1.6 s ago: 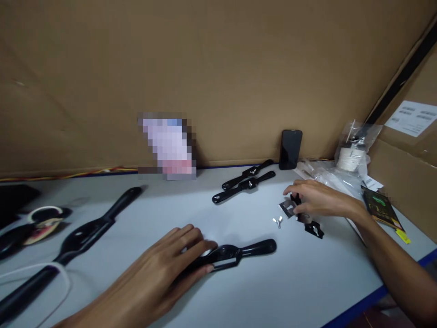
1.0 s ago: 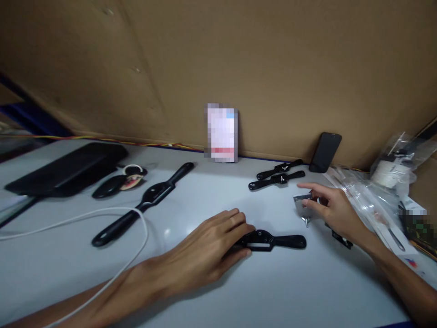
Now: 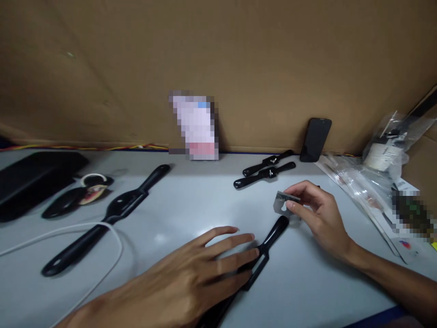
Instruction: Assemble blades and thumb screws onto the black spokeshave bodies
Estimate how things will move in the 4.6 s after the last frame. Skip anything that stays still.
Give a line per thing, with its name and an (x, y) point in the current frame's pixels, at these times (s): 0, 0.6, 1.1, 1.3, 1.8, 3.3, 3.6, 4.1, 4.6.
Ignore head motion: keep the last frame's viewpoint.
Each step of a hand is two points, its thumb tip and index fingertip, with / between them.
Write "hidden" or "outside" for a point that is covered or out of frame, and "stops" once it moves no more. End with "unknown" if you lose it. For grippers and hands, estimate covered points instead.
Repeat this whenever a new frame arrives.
black spokeshave body: (254, 267) (238, 267) (248, 267) (249, 264) (252, 264) (252, 253) (253, 253) (252, 259) (252, 261)
slotted steel blade: (285, 204) (277, 216) (268, 227) (262, 238) (256, 241) (251, 256) (252, 256) (251, 262) (251, 264)
left hand: (214, 281)/(255, 281) (238, 265)/(249, 255) (238, 264)/(252, 257) (241, 260)/(245, 259) (246, 266)/(240, 266) (243, 264)/(254, 239) (243, 264)/(253, 242) (241, 267)/(250, 250) (243, 270)/(250, 252)
right hand: (286, 200)/(285, 197) (278, 212)/(279, 210) (272, 225)/(269, 221) (267, 236)/(262, 227) (259, 242)/(258, 230) (295, 213)/(299, 214) (295, 219)/(293, 225) (294, 227)/(292, 231) (304, 231)/(292, 236)

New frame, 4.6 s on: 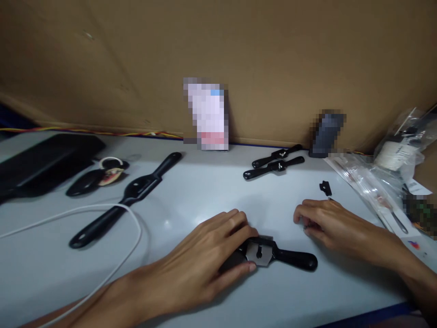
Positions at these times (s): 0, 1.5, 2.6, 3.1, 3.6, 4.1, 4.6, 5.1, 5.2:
black spokeshave body: (261, 250) (256, 247) (258, 242) (258, 244) (259, 243) (260, 241) stops
silver thumb screw: hidden hidden hidden hidden (271, 254) (270, 250) (268, 246) (271, 253) (270, 252)
left hand: (252, 257)/(259, 241) (233, 253)/(259, 237) (238, 246)/(265, 238) (239, 247)/(267, 241) (238, 247)/(268, 236) (239, 246)/(268, 236) (238, 245)/(268, 234) (238, 246)/(264, 233) (238, 247)/(265, 234)
right hand: (311, 226)/(299, 229) (262, 245)/(256, 259) (269, 252)/(263, 268) (269, 249)/(265, 263) (267, 265)/(267, 258) (262, 248)/(274, 266) (264, 251)/(274, 264) (265, 257)/(269, 255) (263, 254)/(272, 261)

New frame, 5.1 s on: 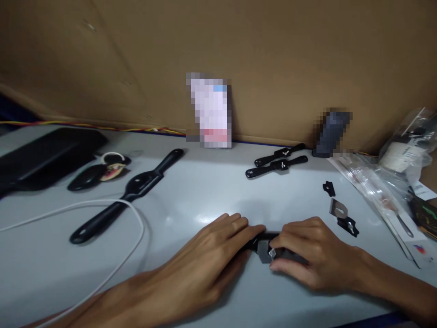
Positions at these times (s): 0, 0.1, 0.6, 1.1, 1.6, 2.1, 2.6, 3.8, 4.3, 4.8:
silver thumb screw: (272, 253) (272, 252) (271, 251) (272, 252) (271, 250) (271, 247) hidden (301, 180) stops
black cap plate: (329, 188) (329, 188) (329, 188) (329, 188) (329, 188) (329, 188) (329, 188) (328, 185) (266, 243) (276, 251)
right hand: (267, 258)/(271, 256) (265, 254)/(274, 262) (275, 263)/(276, 244) (289, 235)/(281, 222) (282, 242)/(270, 250) (272, 252)/(268, 246) (277, 251)/(265, 257) (324, 184)/(330, 184) (267, 238)/(265, 246) (306, 183)/(299, 175)

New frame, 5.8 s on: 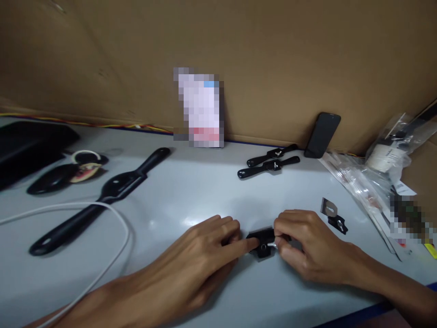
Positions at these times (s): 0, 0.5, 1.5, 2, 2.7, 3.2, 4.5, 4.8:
silver thumb screw: (272, 244) (263, 246) (277, 245) (297, 250) hidden hidden (288, 254) (287, 259)
black cap plate: (264, 247) (261, 250) (273, 261) (273, 261) (273, 264) (273, 264) (271, 255) (266, 248)
left hand: (229, 247)/(262, 246) (229, 249)/(261, 252) (230, 248)/(266, 240) (233, 247)/(266, 238) (233, 248)/(263, 232) (234, 247)/(264, 231) (225, 250)/(271, 250) (229, 250)/(265, 248)
right hand: (281, 243)/(288, 254) (267, 239)/(271, 253) (273, 243)/(269, 242) (296, 244)/(299, 252) (293, 268)/(287, 278) (295, 269)/(288, 281) (307, 250)/(292, 258) (301, 255)/(290, 259)

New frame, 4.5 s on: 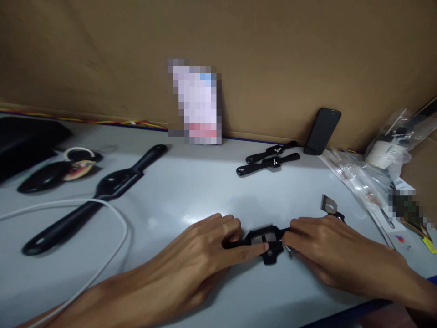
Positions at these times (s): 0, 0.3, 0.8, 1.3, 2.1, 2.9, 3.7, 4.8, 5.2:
slotted steel blade: (262, 241) hidden hidden hidden hidden hidden hidden hidden (258, 249)
silver thumb screw: (288, 251) (288, 256) (277, 244) (264, 245) (263, 250) (266, 244) (267, 243) (266, 248) (267, 243)
black cap plate: (271, 252) (266, 245) (266, 245) (263, 246) (261, 246) (265, 245) stops
left hand: (225, 248)/(271, 247) (229, 247)/(265, 245) (228, 246)/(266, 247) (234, 245)/(266, 233) (238, 244)/(263, 230) (236, 246)/(259, 236) (237, 244)/(261, 234) stops
right hand: (308, 247)/(292, 254) (302, 252)/(291, 256) (279, 240)/(273, 248) (262, 242)/(259, 248) (271, 251)/(262, 246) (267, 248)/(259, 241) (277, 230)/(266, 241) (280, 243)/(265, 253) (281, 243)/(270, 254)

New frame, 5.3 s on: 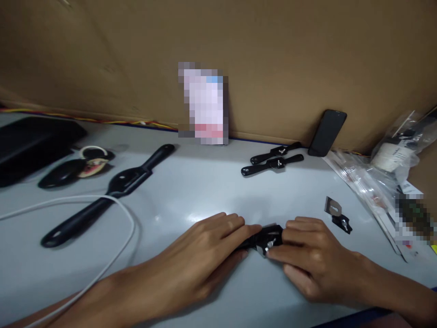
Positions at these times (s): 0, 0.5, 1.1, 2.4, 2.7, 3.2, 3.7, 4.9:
silver thumb screw: (270, 245) (270, 243) (270, 245) (269, 244) (269, 244) (269, 245) (269, 247) (264, 237)
left hand: (240, 244)/(266, 232) (239, 244)/(266, 233) (241, 244)/(266, 232) (232, 243)/(266, 244) (233, 245)/(267, 245) (232, 245)/(264, 248) (231, 248)/(266, 249) (214, 249)/(264, 245)
right hand: (283, 247)/(271, 257) (285, 241)/(272, 249) (279, 244)/(274, 236) (273, 252)/(273, 233) (274, 251)/(271, 234) (274, 260)/(271, 236) (263, 252)/(271, 239) (266, 236)/(271, 245)

